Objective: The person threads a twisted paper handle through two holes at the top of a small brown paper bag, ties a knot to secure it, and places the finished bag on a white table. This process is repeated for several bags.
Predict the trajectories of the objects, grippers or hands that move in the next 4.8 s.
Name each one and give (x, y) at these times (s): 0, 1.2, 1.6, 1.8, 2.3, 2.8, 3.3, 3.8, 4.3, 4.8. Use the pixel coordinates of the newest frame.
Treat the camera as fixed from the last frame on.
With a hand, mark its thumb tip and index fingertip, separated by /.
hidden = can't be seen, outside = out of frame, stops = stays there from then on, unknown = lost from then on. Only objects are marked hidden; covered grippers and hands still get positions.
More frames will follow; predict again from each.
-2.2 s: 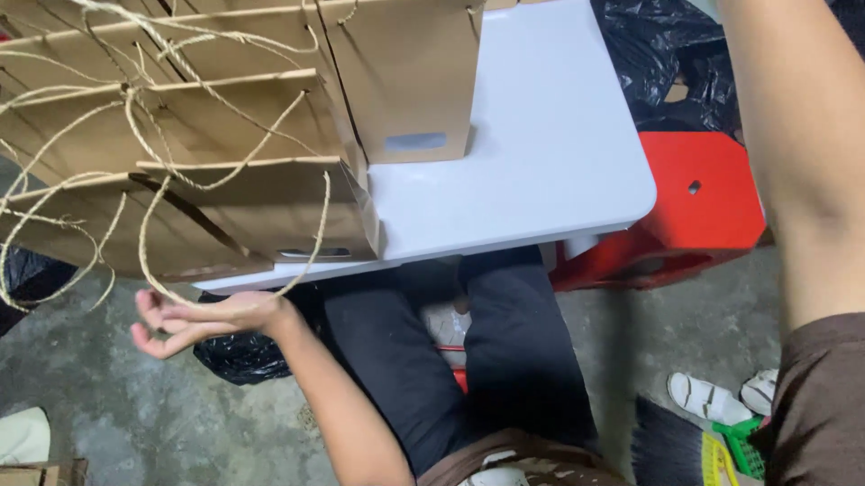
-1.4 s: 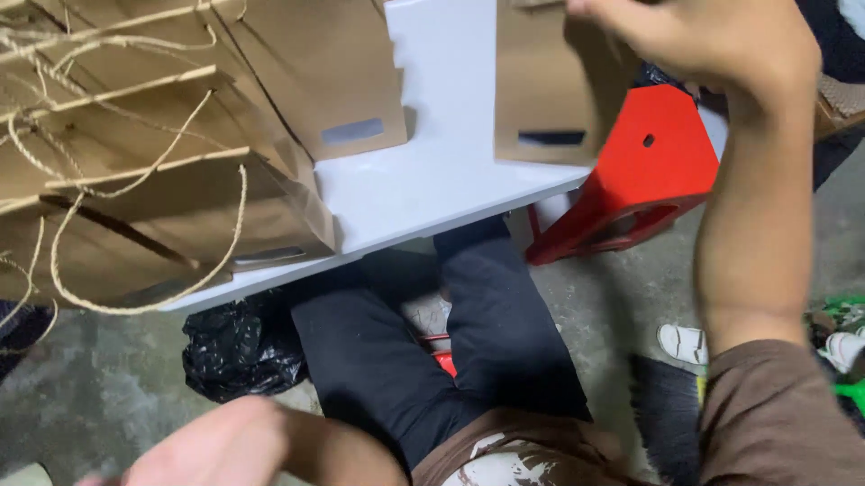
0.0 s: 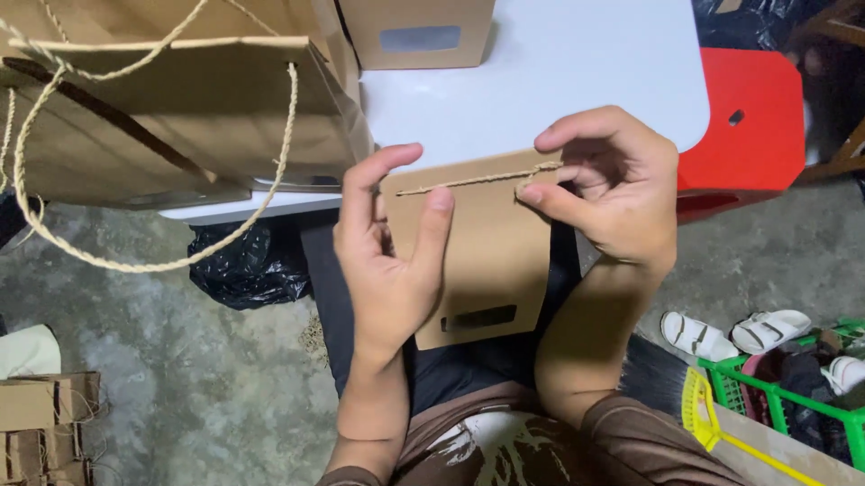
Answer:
small brown paper bag with window and twine handles: (473, 250) (506, 214) (502, 205) (502, 207) (489, 202) (506, 264) (513, 229) (501, 210) (504, 201) (513, 207)
left hand: (441, 193)/(419, 161) (493, 144)/(493, 145) (490, 142)/(486, 142) (486, 140)/(482, 142) (500, 150)/(446, 92) (528, 226)/(543, 148) (500, 174)/(502, 124) (484, 145)/(477, 93) (473, 139)/(472, 88) (485, 149)/(452, 72)
right hand: (520, 189)/(546, 142) (517, 148)/(534, 148) (508, 141)/(555, 149) (535, 137)/(550, 122) (569, 86)/(581, 79) (592, 59)/(604, 57) (582, 77)/(596, 31) (494, 135)/(509, 134) (597, 140)/(594, 158) (577, 158)/(584, 110)

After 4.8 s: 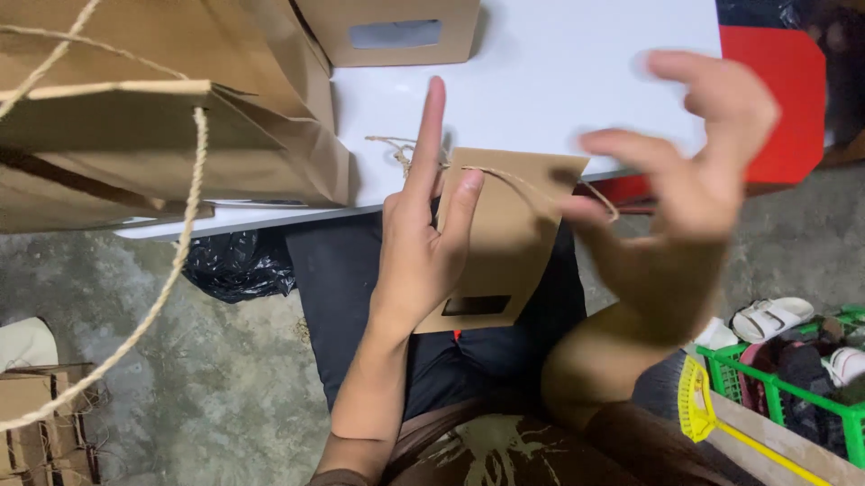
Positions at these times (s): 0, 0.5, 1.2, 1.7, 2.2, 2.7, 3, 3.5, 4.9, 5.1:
small brown paper bag with window and twine handles: (500, 240) (493, 228) (484, 216) (491, 214) (494, 213) (497, 216) (500, 220) (520, 262) (508, 268) (465, 250)
left hand: (469, 176)/(431, 86) (487, 174)/(410, 77) (465, 159)/(437, 145) (477, 156)/(462, 145) (478, 151)/(455, 149) (492, 156)/(453, 165) (482, 154)/(448, 168) (523, 238)/(494, 229) (515, 237)/(480, 188) (508, 241)/(483, 190)
right hand: (569, 210)/(580, 140) (519, 152)/(528, 164) (588, 112)/(565, 120) (600, 113)/(578, 122) (604, 104)/(580, 115) (607, 98)/(586, 121) (603, 107)/(579, 135) (534, 190)/(500, 212) (557, 152)/(569, 203) (526, 193)/(497, 176)

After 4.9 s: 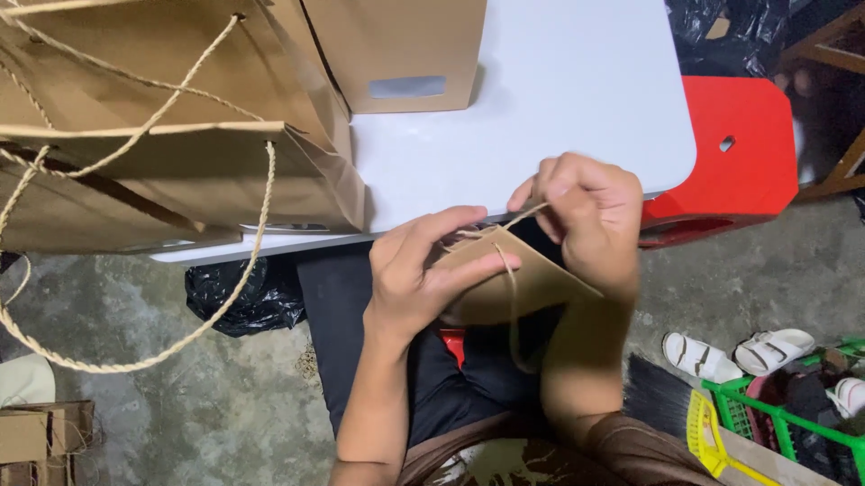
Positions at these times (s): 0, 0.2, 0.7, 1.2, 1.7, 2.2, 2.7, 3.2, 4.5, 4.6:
small brown paper bag with window and twine handles: (507, 279) (468, 264) (500, 263) (478, 263) (479, 265) (462, 263) (448, 255) (445, 259) (466, 261) (479, 262)
left hand: (512, 253)/(481, 208) (507, 256)/(483, 210) (533, 253)/(459, 252) (548, 275)/(508, 279) (537, 275)/(513, 276) (508, 259)/(486, 271) (501, 252)/(480, 264) (493, 262)/(503, 268) (505, 261)/(497, 262) (483, 259)/(484, 239)
right hand: (546, 177)/(559, 222) (521, 213)/(495, 199) (562, 196)/(549, 223) (590, 255)/(572, 253) (589, 245)/(582, 247) (625, 151)/(623, 170) (555, 236)/(539, 237) (569, 213)/(561, 233) (566, 180)/(541, 151) (562, 208)/(532, 173)

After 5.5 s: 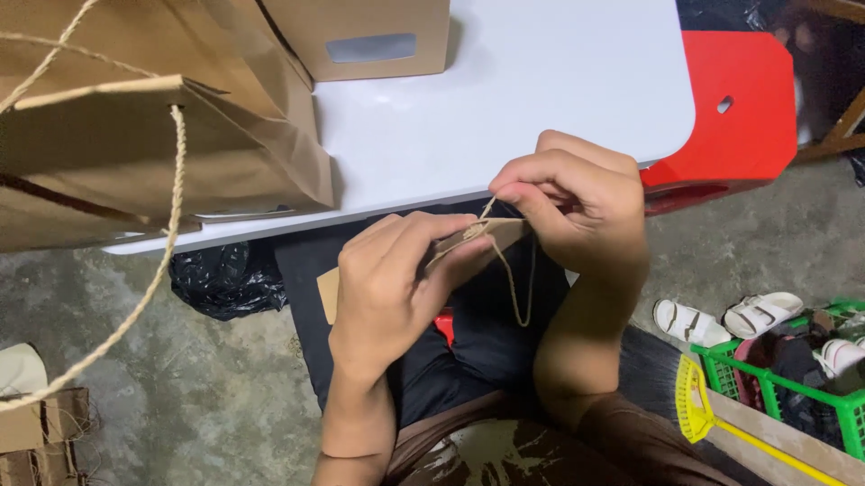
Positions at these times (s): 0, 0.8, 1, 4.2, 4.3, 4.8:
small brown paper bag with window and twine handles: (439, 263) (442, 248) (473, 270) (398, 35) (397, 42) (402, 45)
left hand: (489, 249)/(469, 227) (462, 235)/(444, 226) (462, 236)/(444, 226) (497, 141)/(473, 100) (496, 144)/(471, 98) (361, 201)/(237, 255)
right hand: (499, 177)/(493, 185) (526, 177)/(545, 128) (509, 146)/(544, 69) unknown

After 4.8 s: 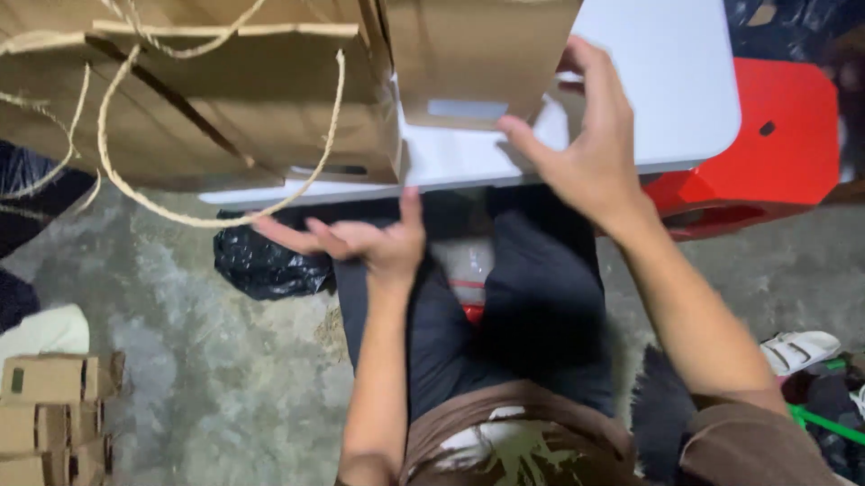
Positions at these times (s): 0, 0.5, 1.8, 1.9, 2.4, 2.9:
small brown paper bag with window and twine handles: (480, 47) (466, 44) (449, 44) stops
left hand: (414, 188)/(310, 220) (406, 168)/(218, 154) (156, 225)/(71, 215) (160, 210)/(72, 197) (60, 156)/outside (3, 157)/(12, 85)
right hand: (505, 118)/(560, 37) (492, 93)/(528, 36) (430, 171)/(491, 97) (434, 168)/(499, 101) (367, 213)/(420, 139) (331, 225)/(389, 131)

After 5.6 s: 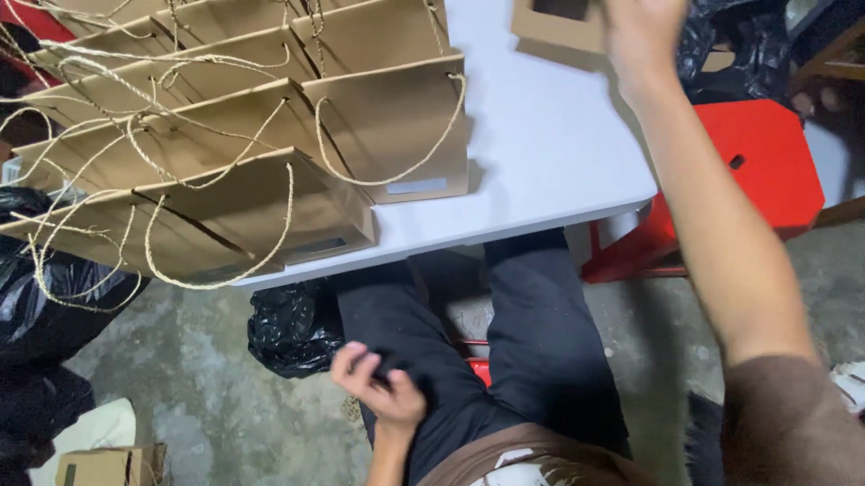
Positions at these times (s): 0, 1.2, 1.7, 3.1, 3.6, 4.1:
small brown paper bag with window and twine handles: hidden (464, 313) (465, 313) (456, 363) (454, 352) (467, 333)
left hand: (390, 373)/(372, 357) (429, 278)/(420, 236) (439, 281)/(431, 241) (462, 333)/(467, 295) (442, 296)/(451, 278) (454, 303)/(438, 238)

